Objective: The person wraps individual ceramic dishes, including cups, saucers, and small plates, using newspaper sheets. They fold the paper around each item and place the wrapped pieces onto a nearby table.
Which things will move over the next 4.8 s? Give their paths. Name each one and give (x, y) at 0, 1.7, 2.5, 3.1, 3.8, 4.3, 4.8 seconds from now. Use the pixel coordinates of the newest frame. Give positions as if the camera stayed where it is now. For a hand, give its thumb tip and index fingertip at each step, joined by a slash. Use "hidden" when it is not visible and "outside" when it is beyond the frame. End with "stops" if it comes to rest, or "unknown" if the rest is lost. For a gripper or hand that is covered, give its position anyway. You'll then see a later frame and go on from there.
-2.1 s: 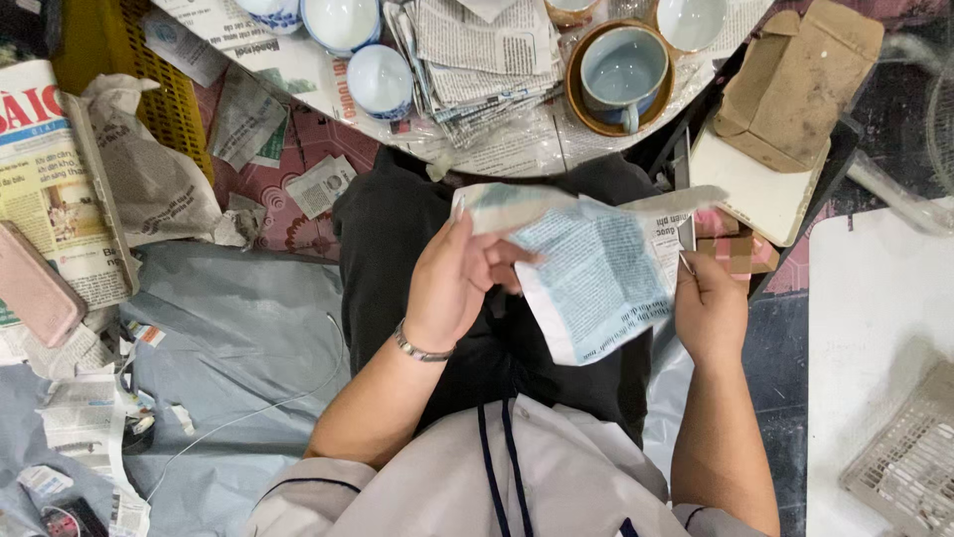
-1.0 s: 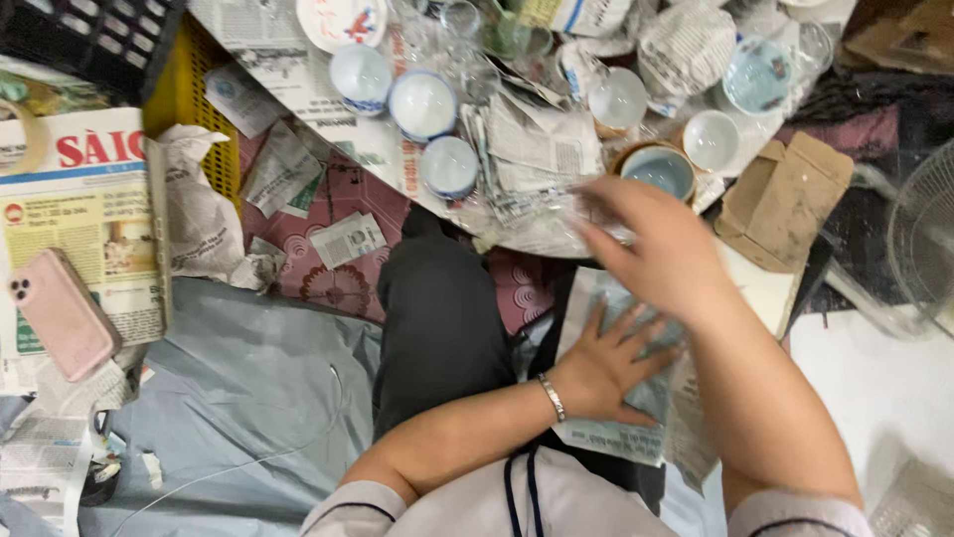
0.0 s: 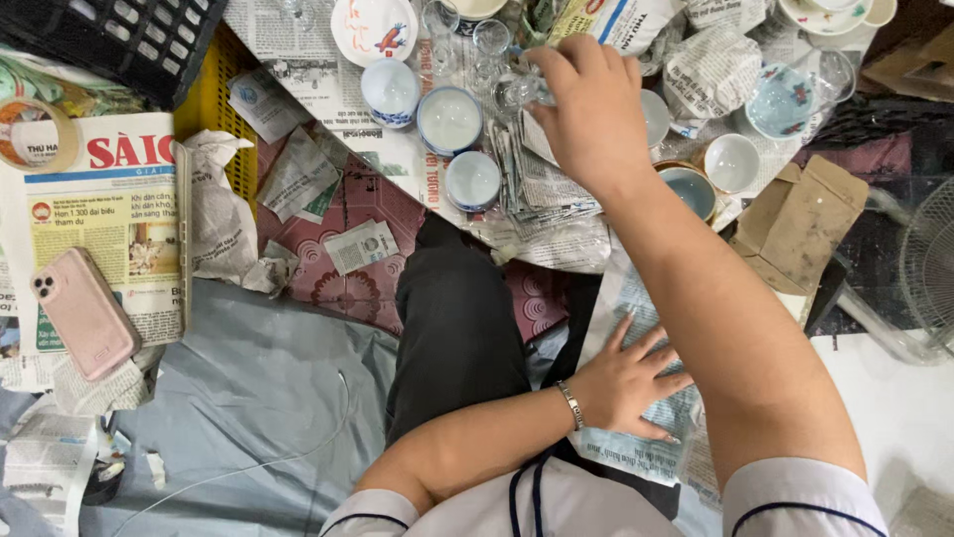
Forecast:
blue-tinted newspaper sheet: (634, 380) hidden (679, 326) (656, 362) (646, 373) (656, 349) (651, 348)
white saucer with red painted design: (374, 25) (384, 38) (556, 278) (670, 384) (670, 356) (677, 348) (679, 357)
small clear stemmed glass: (520, 91) (529, 112) hidden hidden hidden hidden hidden
left hand: (664, 441)/(694, 377) (667, 416)/(692, 358) (664, 428)/(700, 379) (629, 443)/(662, 348) (641, 405)/(646, 331) (629, 363)/(646, 333) (606, 454)/(634, 367)
right hand: (530, 112)/(528, 61) (366, 71)/(381, 51) (590, 322)/(556, 297) (656, 410)/(642, 383) (700, 443)/(684, 431) (650, 436)/(669, 402) (644, 417)/(652, 389)

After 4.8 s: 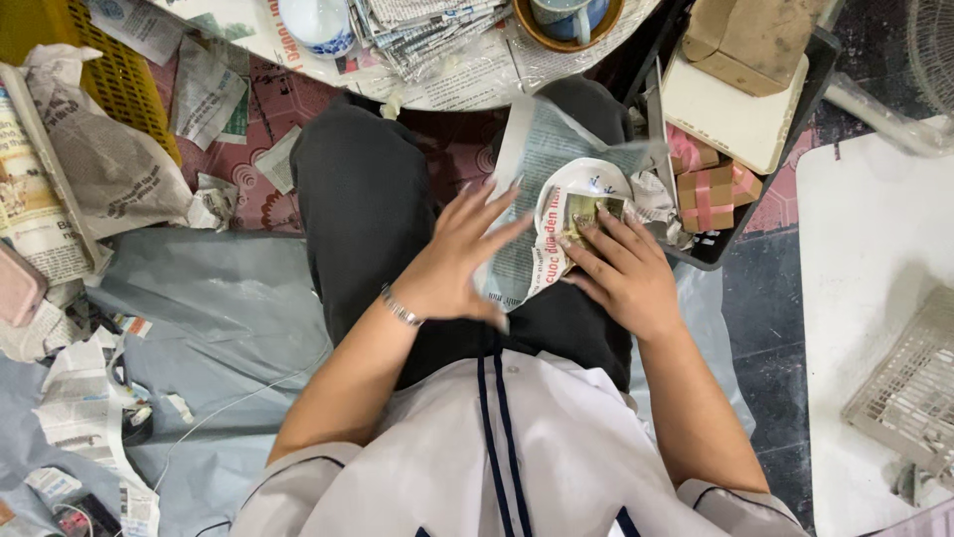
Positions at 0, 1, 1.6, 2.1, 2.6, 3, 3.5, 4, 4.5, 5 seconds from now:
blue-tinted newspaper sheet: (566, 201) (587, 182) (572, 172) (570, 169) (563, 162) (576, 186) (590, 199) (569, 220) stops
white saucer with red painted design: (587, 201) (593, 194) (590, 195) (581, 198) (562, 195) hidden hidden hidden hidden hidden
left hand: (515, 314)/(530, 219) (579, 220)/(580, 186) (569, 238)/(541, 203) (567, 221)/(531, 183) (566, 215)/(520, 172) (583, 251)/(534, 182) (575, 252)/(549, 194) (566, 242)/(549, 190) (565, 264)/(538, 172) (561, 243)/(537, 173)
right hand: (571, 277)/(569, 244) (571, 255)/(586, 241) (573, 260)/(574, 237) (614, 231)/(618, 213) (583, 235)/(610, 184) (546, 292)/(595, 238) (602, 250)/(623, 197) (595, 263)/(580, 230) (557, 297)/(569, 244) (550, 302)/(550, 264)

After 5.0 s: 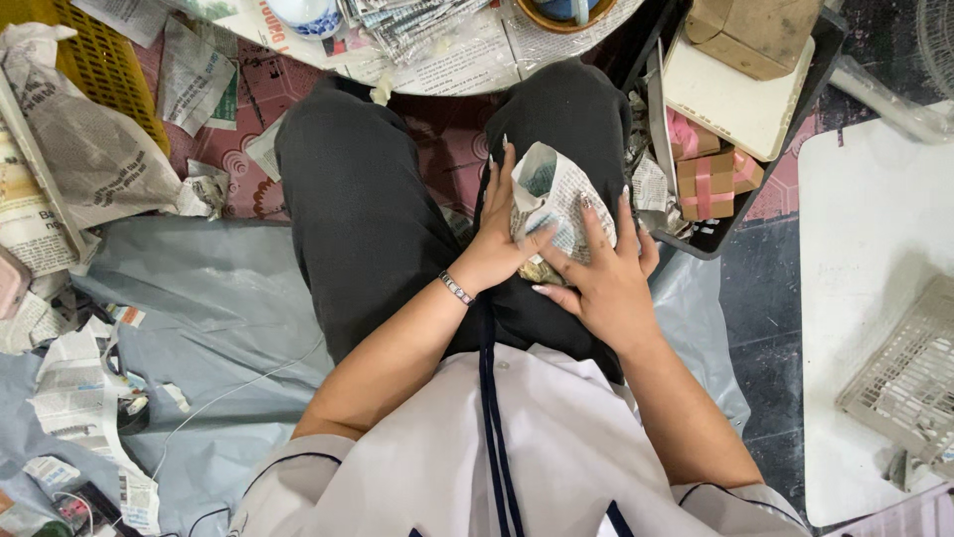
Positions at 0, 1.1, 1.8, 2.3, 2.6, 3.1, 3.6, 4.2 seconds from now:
blue-tinted newspaper sheet: (559, 209) (560, 256) (553, 274) (569, 236) (530, 228) (506, 195) (547, 25) outside
left hand: (557, 232)/(534, 161) (545, 238)/(563, 212) (537, 326)/(555, 223) (539, 192)/(532, 228) (495, 178)/(508, 212) (476, 144)/(486, 182) (465, 52)/(474, 7) (481, 30)/(492, 14)
right hand: (546, 293)/(546, 254) (590, 259)/(547, 234) (576, 315)/(551, 245) (585, 234)/(603, 212) (581, 198)/(573, 212) (566, 164)/(553, 181) outside/(616, 19) outside

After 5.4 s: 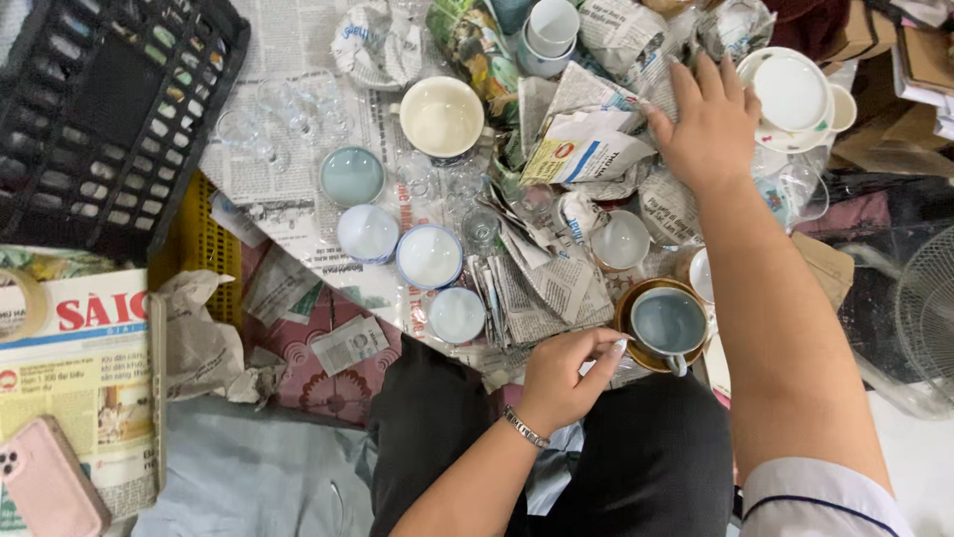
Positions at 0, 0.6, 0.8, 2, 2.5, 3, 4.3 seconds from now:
blue-tinted newspaper sheet: (689, 101) (683, 130) stops
newspaper sheet with blue headline: (563, 286) (563, 286) (563, 286) (574, 272) (538, 290) (565, 274) (651, 495)
left hand: (618, 352)/(621, 338) (570, 326)/(577, 327) (529, 307)/(548, 311) (542, 312)/(521, 259) (535, 305)/(484, 253) (518, 295)/(471, 249) (453, 286)/(438, 263)
right hand: (647, 112)/(677, 62) (590, 318)/(598, 270) (580, 272)/(591, 230) (619, 297)/(611, 290) (551, 343)/(558, 284) (663, 285)/(629, 275) (743, 483)/(730, 481)

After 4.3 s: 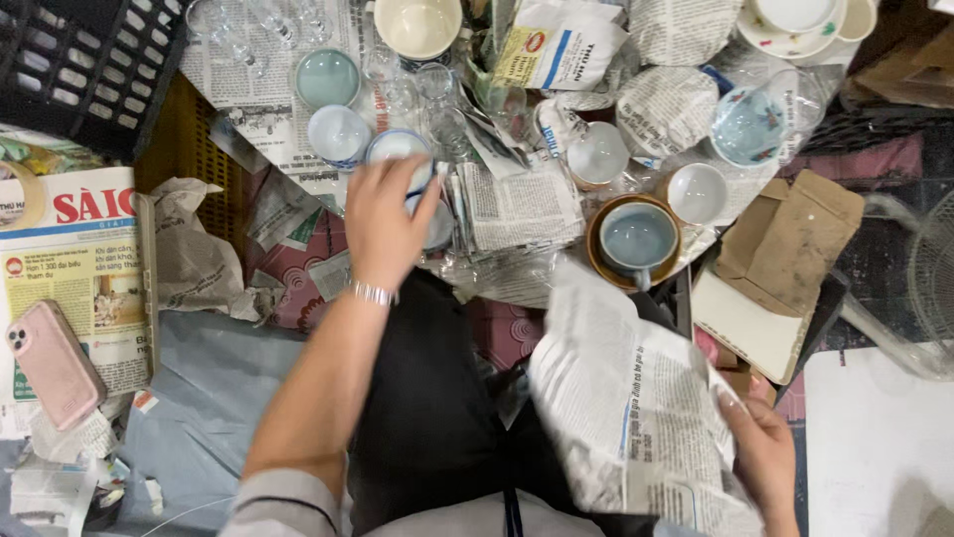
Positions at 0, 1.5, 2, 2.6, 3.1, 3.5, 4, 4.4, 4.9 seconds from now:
small clear stemmed glass: (444, 137) (605, 485) (609, 483) (633, 479) (634, 466) hidden hidden hidden hidden
newspaper sheet with blue headline: (634, 410) (626, 445) (636, 454) (659, 459) (645, 443) (619, 441) (655, 468) (646, 474) (642, 442)
left hand: (436, 182)/(423, 159) (586, 456)/(582, 442) (599, 461)/(587, 470) (616, 473)/(595, 483) (606, 453)/(601, 472) (600, 461)/(593, 462) (613, 483)/(598, 447) (602, 471)/(609, 450) (602, 448)/(601, 442)
right hand: (725, 400)/(713, 401) (655, 492)/(636, 511) (673, 507)/(689, 496) (667, 506)/(669, 509) (634, 521)/(637, 501) (637, 499)/(637, 503) (650, 492)/(635, 481) (641, 493)/(656, 456) (627, 495)/(649, 480)

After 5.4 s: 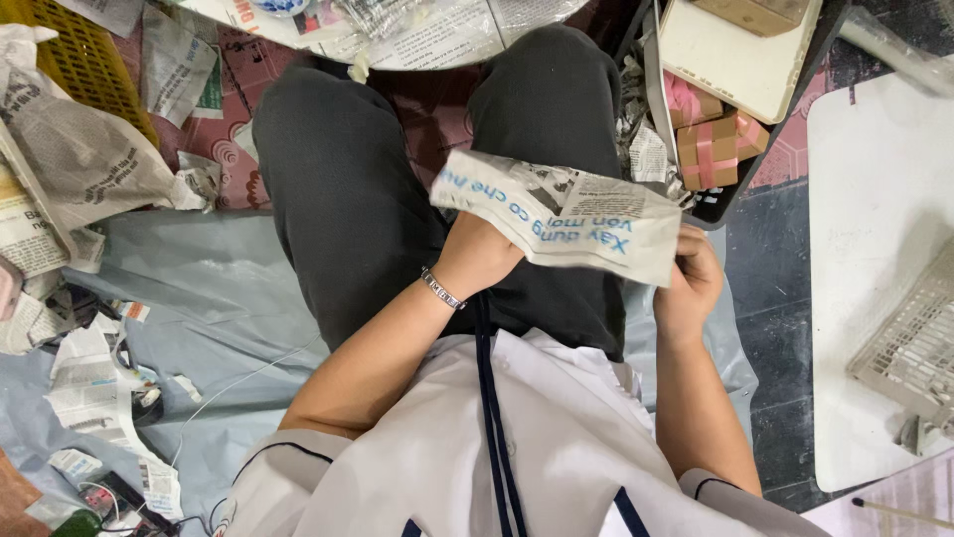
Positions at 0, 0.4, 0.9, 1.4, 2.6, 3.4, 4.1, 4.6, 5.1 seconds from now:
newspaper sheet with blue headline: (563, 213) (577, 215) (564, 220) (582, 225) (548, 213) (537, 184) (519, 186) (473, 211) (422, 239)
left hand: (532, 229)/(533, 217) (540, 240)/(545, 224) (530, 231)/(535, 205) (555, 254)/(562, 219) (530, 257)/(533, 223) (528, 253)/(539, 207) (517, 268)/(490, 253) (528, 237)/(535, 206) (502, 245)/(490, 246)
right hand: (655, 251)/(660, 251) (668, 237)/(679, 232) (592, 263)/(591, 244) (580, 231)/(583, 212) (562, 261)/(560, 232) (564, 237)/(556, 200) (558, 231)/(579, 196) (513, 274)/(540, 250) (503, 321)/(527, 238)

